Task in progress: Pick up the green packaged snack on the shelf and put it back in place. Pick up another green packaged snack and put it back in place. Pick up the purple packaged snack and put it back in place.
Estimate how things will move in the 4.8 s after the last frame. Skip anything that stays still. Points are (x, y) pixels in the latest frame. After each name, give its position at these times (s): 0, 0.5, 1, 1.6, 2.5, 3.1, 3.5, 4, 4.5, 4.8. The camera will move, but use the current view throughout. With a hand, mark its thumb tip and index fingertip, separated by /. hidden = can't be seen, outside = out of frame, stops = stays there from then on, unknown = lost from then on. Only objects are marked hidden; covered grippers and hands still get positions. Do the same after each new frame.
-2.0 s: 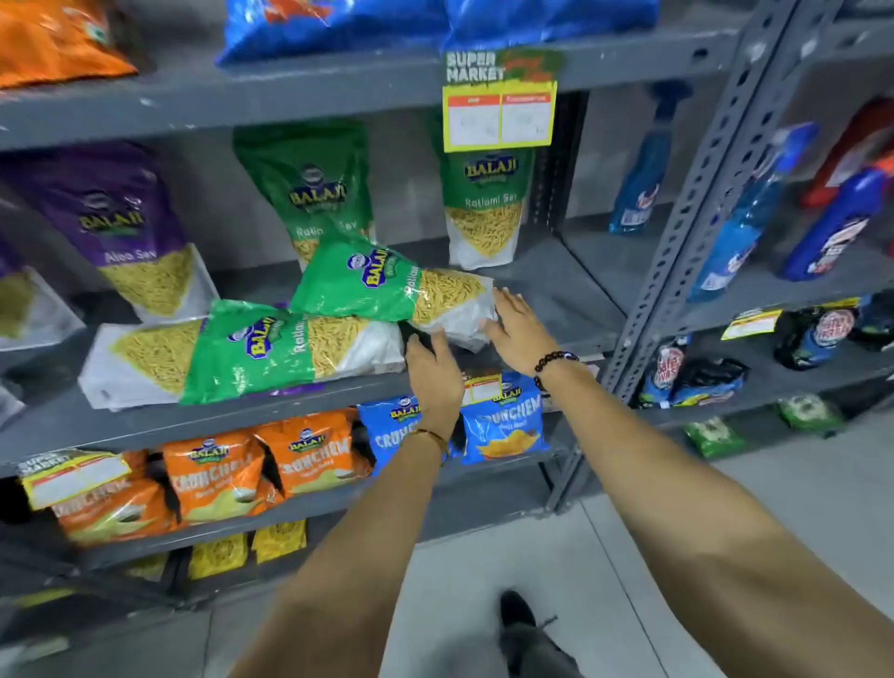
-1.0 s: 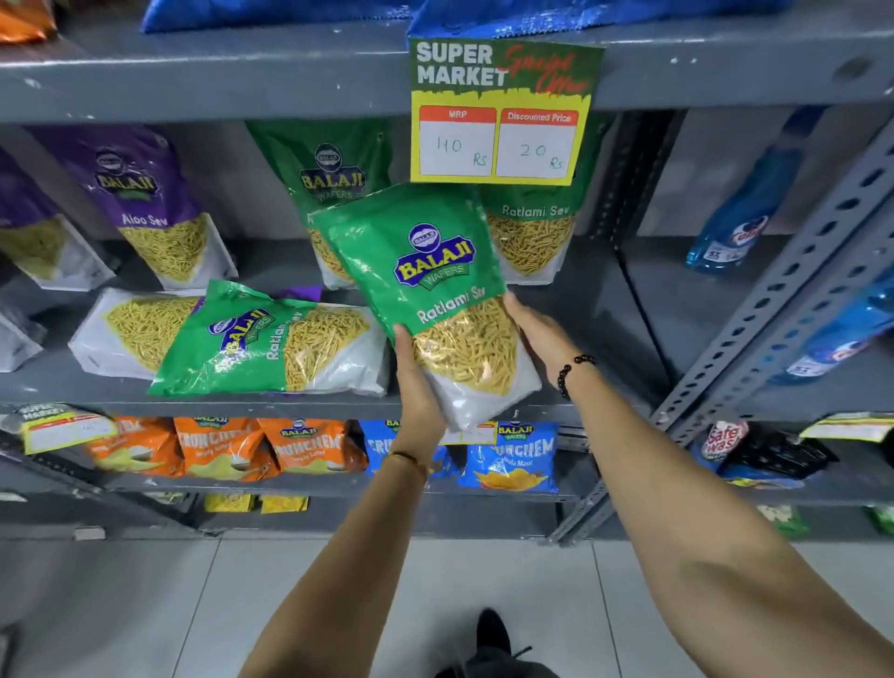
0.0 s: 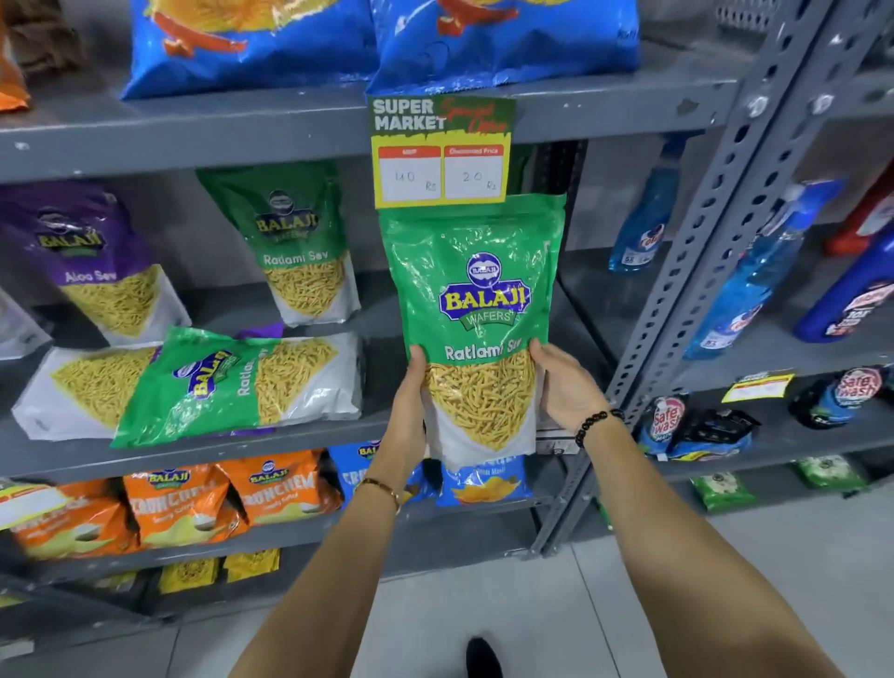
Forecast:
green Balaji Ratlami Sev packet: (476, 324) (499, 271) (503, 283) stops
green Balaji Ratlami Sev packet: (240, 384) (240, 384) (240, 384) (244, 386) (238, 375) (237, 357) (305, 298) (336, 293) stops
left hand: (425, 346)/(452, 339) (446, 294)/(460, 280) (402, 364)/(410, 364) (246, 404)/(279, 415) (206, 413)/(254, 398) (182, 396)/(224, 388) (252, 330)/(276, 322) (281, 325)/(294, 311) (124, 336)/(142, 325) (79, 340)/(94, 338)
right hand: (526, 345)/(509, 340) (535, 289)/(531, 286) (526, 324)/(525, 339) (330, 336)/(355, 339) (320, 410)/(331, 403) (325, 447)/(320, 408) (364, 371)/(354, 347) (376, 351)/(379, 338) (314, 410)/(310, 404) (185, 420)/(208, 418)

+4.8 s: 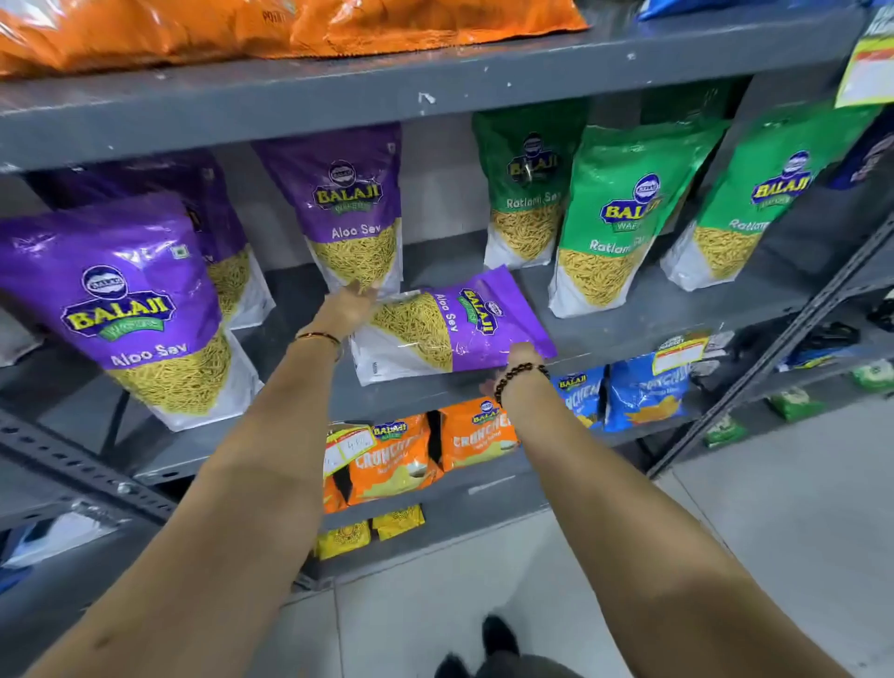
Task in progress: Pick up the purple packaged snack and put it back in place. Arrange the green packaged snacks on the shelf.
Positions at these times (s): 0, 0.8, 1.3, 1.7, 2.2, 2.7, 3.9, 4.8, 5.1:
purple Balaji Aloo Sev packet: (447, 328) (449, 335) (431, 324) (407, 295) (377, 273) (368, 280) (372, 281) (365, 283) (365, 283)
left hand: (377, 287)/(361, 290) (412, 333)/(414, 349) (386, 370)/(408, 363) (370, 346)/(381, 343) (346, 339)/(345, 322) (373, 380)/(344, 347) (250, 396)/(151, 421) (321, 409)/(238, 420) (474, 385)/(423, 375)
right hand: (512, 345)/(505, 347) (485, 331)/(486, 340) (507, 318)/(484, 306) (468, 299)/(479, 298) (440, 310)/(433, 283) (417, 365)/(418, 326) (392, 370)/(412, 327) (452, 376)/(478, 331) (573, 353)/(602, 326)

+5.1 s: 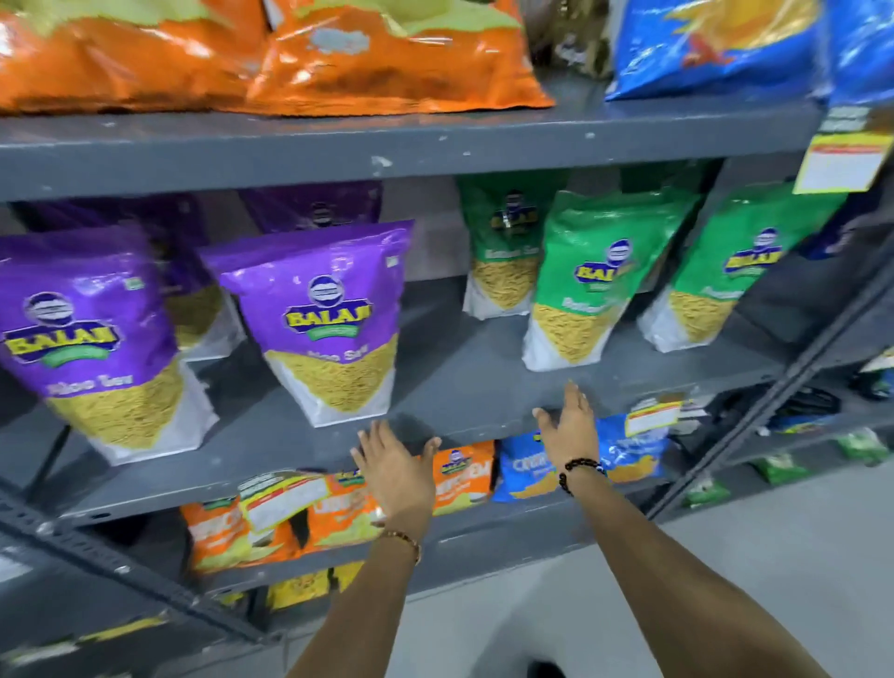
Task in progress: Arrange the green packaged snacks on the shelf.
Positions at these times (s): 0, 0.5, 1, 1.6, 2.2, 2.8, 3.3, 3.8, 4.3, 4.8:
green Balaji Ratlami Sev packet: (592, 280) (592, 280) (565, 277) (544, 285) (555, 289) stops
left hand: (433, 439)/(383, 423) (571, 366)/(514, 348) (533, 359)/(508, 348) (515, 369)/(487, 358) (523, 374)/(493, 367) (526, 380)/(483, 366) (621, 398)/(590, 382) (679, 349)/(627, 323) (675, 345)/(647, 332) (678, 343)/(649, 332)
right hand: (538, 411)/(570, 384) (607, 363)/(625, 335) (568, 352)/(569, 338) (549, 363)/(555, 349) (556, 369)/(562, 353) (559, 372)/(564, 353) (679, 374)/(698, 358) (694, 341)/(706, 309) (692, 343)/(697, 312) (697, 347)/(701, 314)

